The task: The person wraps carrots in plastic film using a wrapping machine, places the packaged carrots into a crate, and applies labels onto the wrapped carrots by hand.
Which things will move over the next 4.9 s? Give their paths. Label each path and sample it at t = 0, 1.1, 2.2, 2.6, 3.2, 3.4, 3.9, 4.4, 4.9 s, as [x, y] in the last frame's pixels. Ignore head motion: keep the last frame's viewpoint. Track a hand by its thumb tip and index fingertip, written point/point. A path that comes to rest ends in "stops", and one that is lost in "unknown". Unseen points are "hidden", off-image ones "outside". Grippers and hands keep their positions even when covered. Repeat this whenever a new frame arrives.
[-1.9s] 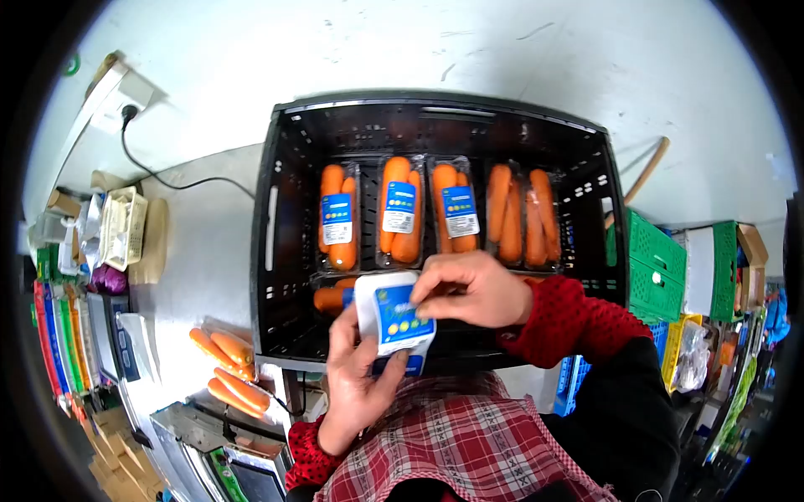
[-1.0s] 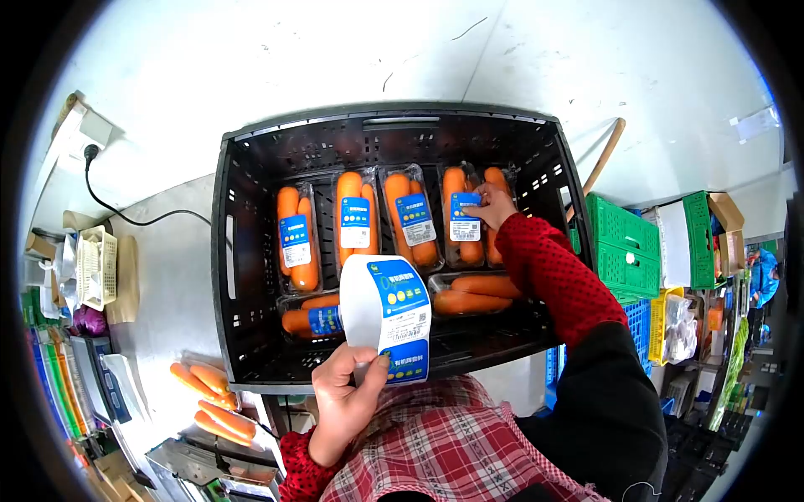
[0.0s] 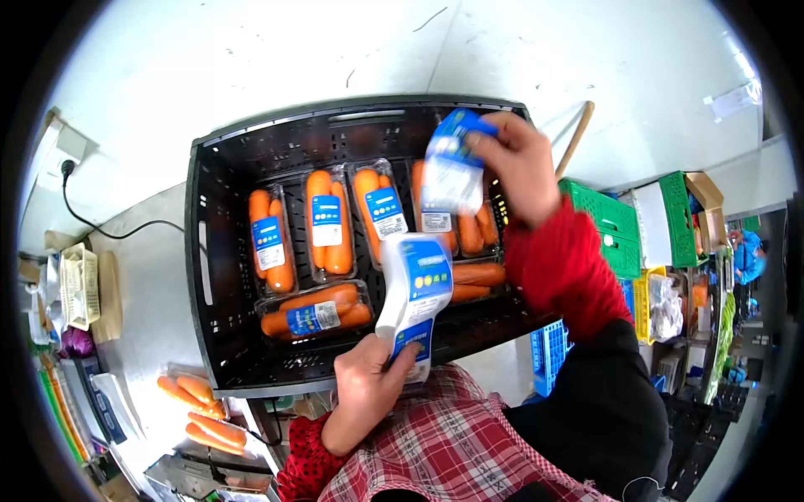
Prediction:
strip of blue labels on white backing: [412, 306] [364, 345] [359, 366] [286, 413] [271, 435] [274, 436] [270, 411] [262, 408] [262, 408]
blue and white product label: [455, 161] [473, 208] stops
blue and white product label: [426, 279] [360, 339] hidden hidden hidden hidden hidden hidden hidden
left hand: [405, 348]/[399, 337] [359, 356]/[349, 338] [351, 423]/[343, 408] [305, 456]/[278, 444] [274, 464]/[252, 460] [271, 466]/[245, 461] [255, 416]/[271, 414] [122, 417]/[124, 420] [106, 411]/[108, 406]
right hand: [460, 162]/[458, 156] [374, 330]/[360, 309] [351, 365]/[332, 347] [280, 443]/[242, 430] [255, 463]/[238, 454] [256, 460]/[242, 452] [219, 442]/[203, 433] [162, 402]/[150, 391] [159, 382]/[151, 367]

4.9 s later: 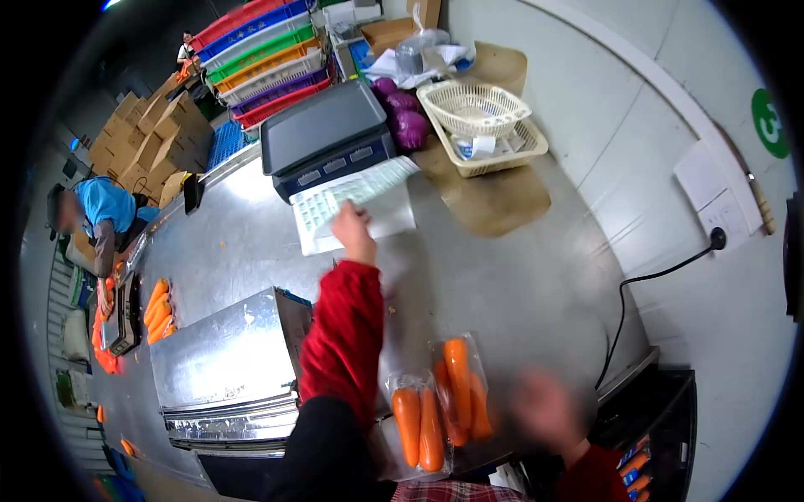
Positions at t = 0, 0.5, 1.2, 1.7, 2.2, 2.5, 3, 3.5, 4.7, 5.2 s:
white sheet of small green stickers: [354, 205] [536, 398] [535, 477] outside outside outside outside outside [575, 482] [595, 498]
left hand: [350, 201]/[354, 201] [525, 481]/[542, 464] outside outside unknown
right hand: [514, 399]/[523, 379] [619, 409]/[618, 389] outside/[623, 484] outside unknown

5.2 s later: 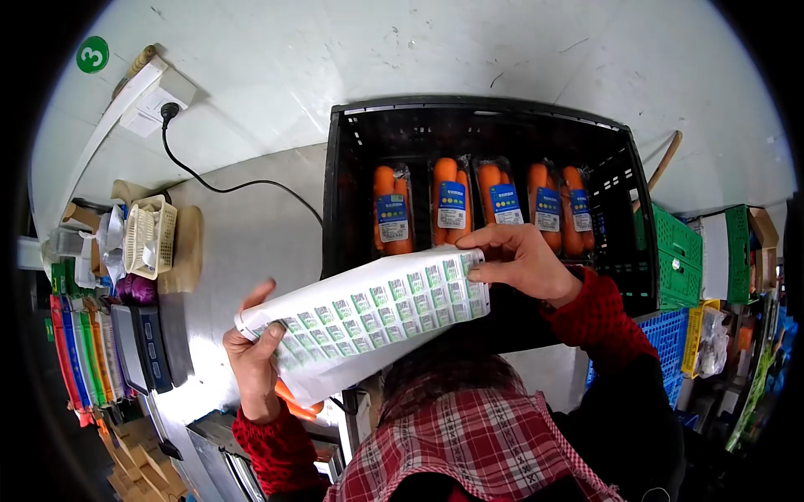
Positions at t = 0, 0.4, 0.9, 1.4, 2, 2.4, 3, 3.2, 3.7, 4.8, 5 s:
white sheet of small green stickers: [367, 316] [369, 324] [382, 317] [342, 315] [367, 329] [372, 332] [360, 334] [369, 345] [370, 352] [435, 352] [440, 352]
left hand: [274, 321]/[273, 307] [270, 317]/[269, 314] [289, 300]/[291, 298] [231, 270]/[233, 273] [293, 275]/[294, 283] [301, 285]/[303, 292] [288, 299]/[292, 305] [289, 308]/[291, 315] [289, 320]/[290, 326] [344, 319]/[342, 319] [351, 321]/[346, 320]
right hand: [473, 267]/[459, 244] [474, 280]/[478, 282] [454, 283]/[445, 260] [450, 279]/[434, 268] [428, 283]/[425, 279] [442, 293]/[437, 286] [465, 219]/[460, 220] [471, 183]/[473, 193] [503, 178]/[509, 175] [566, 191]/[573, 172] [587, 183]/[589, 168]

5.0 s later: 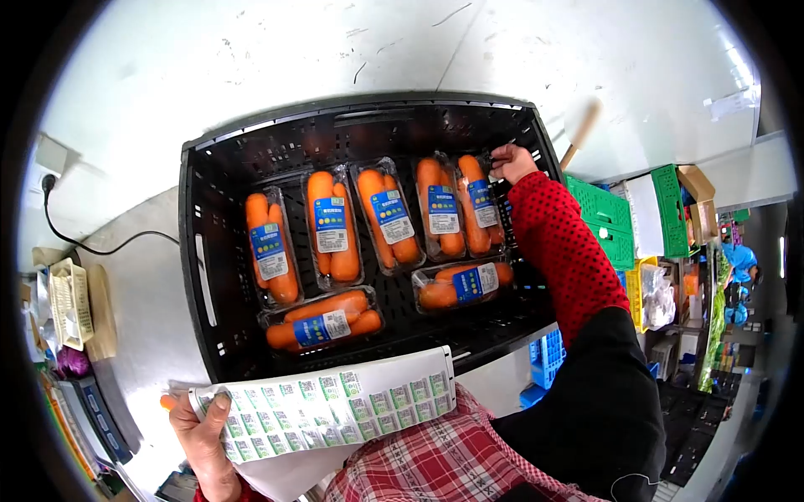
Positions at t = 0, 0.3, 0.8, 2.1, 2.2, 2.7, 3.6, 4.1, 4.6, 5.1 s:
white sheet of small green stickers: [327, 412] [337, 409] [329, 399] [301, 431] [298, 433] [275, 482] [132, 377] [144, 374] stops
wrapped pack of two carrots: [227, 457] [227, 457] [227, 457] [227, 457] [227, 457] [227, 457] [227, 457] [222, 456] [194, 490] [264, 291]
wrapped pack of three carrots: hidden hidden hidden [193, 411] [193, 411] [193, 411] [193, 411] [191, 427] [147, 399] [346, 281]
left hand: [223, 397]/[222, 393] [233, 393]/[228, 392] [227, 401]/[225, 394] [202, 426]/[206, 421] [197, 434]/[202, 430] outside [132, 465]/[137, 457] [230, 458]/[232, 454] outside/[202, 491] [265, 299]/[266, 295]
right hand: [489, 172]/[490, 154] [487, 181]/[482, 164] [366, 373]/[331, 339] [456, 272]/[456, 264] [453, 276]/[453, 267] [313, 307]/[305, 298] [213, 352]/[198, 347] [192, 448]/[185, 428] [146, 416]/[152, 391] [353, 299]/[350, 285]

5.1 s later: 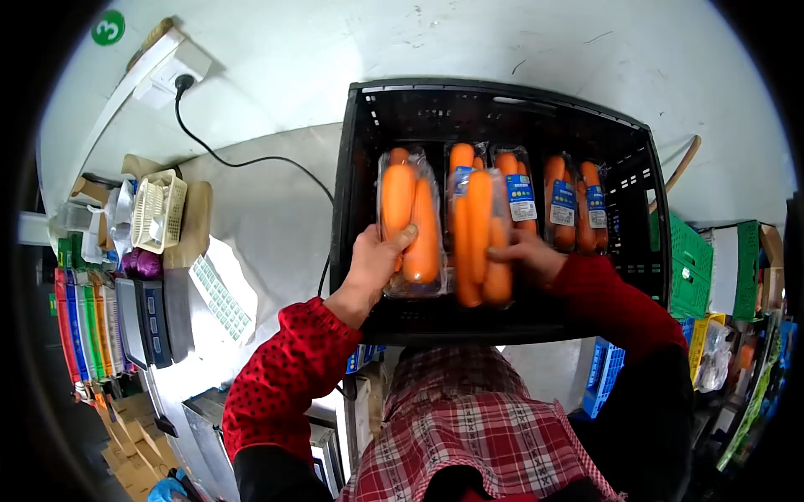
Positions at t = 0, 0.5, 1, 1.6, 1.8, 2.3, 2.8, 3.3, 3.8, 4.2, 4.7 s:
wrapped pack of two carrots: [411, 223] [407, 249] [383, 262] hidden hidden hidden hidden hidden hidden hidden hidden
clear tray of two long carrots: hidden hidden hidden outside outside outside outside outside [234, 499] stops
clear plastic wrapping film: hidden hidden hidden hidden hidden [268, 481] [268, 481] [268, 481] [272, 484] outside [239, 474]
left hand: [412, 229]/[406, 230] [393, 273]/[379, 255] [427, 275]/[417, 273] unknown
right hand: [487, 250]/[481, 242] [475, 256]/[468, 256] [473, 243]/[473, 245] [338, 453]/[326, 437] [307, 491]/[290, 484] [296, 491]/[277, 480] [295, 487]/[277, 478] [237, 501]/[219, 497] [240, 476]/[241, 467] outside [211, 476]/[212, 474]

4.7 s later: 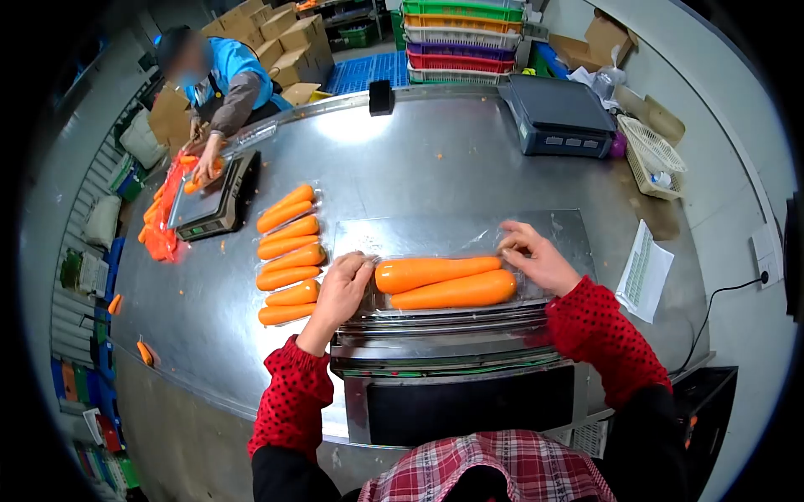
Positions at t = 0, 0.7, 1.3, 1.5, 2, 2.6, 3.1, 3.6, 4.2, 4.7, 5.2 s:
clear tray of two long carrots: [445, 282] [456, 400] [441, 426] [446, 424] [454, 457] outside [533, 447] [623, 341] [615, 345] [616, 334] [616, 334]
clear tray of two carrots: [290, 302] [290, 302] [290, 302] [290, 302] [290, 302] [290, 302] [290, 302] [290, 304] [277, 324] [472, 274] [448, 277]
clear plastic wrapping film: [440, 266] [457, 396] [442, 421] [446, 418] [456, 451] [494, 499] [529, 443] [624, 341] [615, 345] [616, 334] [616, 334]
clear plastic wrapping film: hidden hidden [468, 329] [468, 329] [468, 329] [468, 329] [468, 329] [468, 329] [468, 329] [468, 329] [452, 336]
left hand: [369, 263]/[368, 263] [371, 392]/[372, 397] [355, 388]/[349, 408] [355, 386]/[350, 408] [373, 452]/[372, 462] [512, 501]/[518, 497] [539, 407]/[532, 404] [314, 320]/[285, 287] [293, 332]/[274, 308] [458, 309]/[461, 246] [358, 342]/[350, 355]
right hand: [506, 250]/[502, 249] [569, 362]/[557, 368] [520, 440]/[521, 439] [529, 436]/[527, 437] [534, 440]/[529, 448] [519, 471]/[520, 454] [543, 434]/[541, 418] [639, 321]/[637, 331] [639, 336]/[641, 332] [499, 275]/[502, 246] [544, 332]/[556, 345]

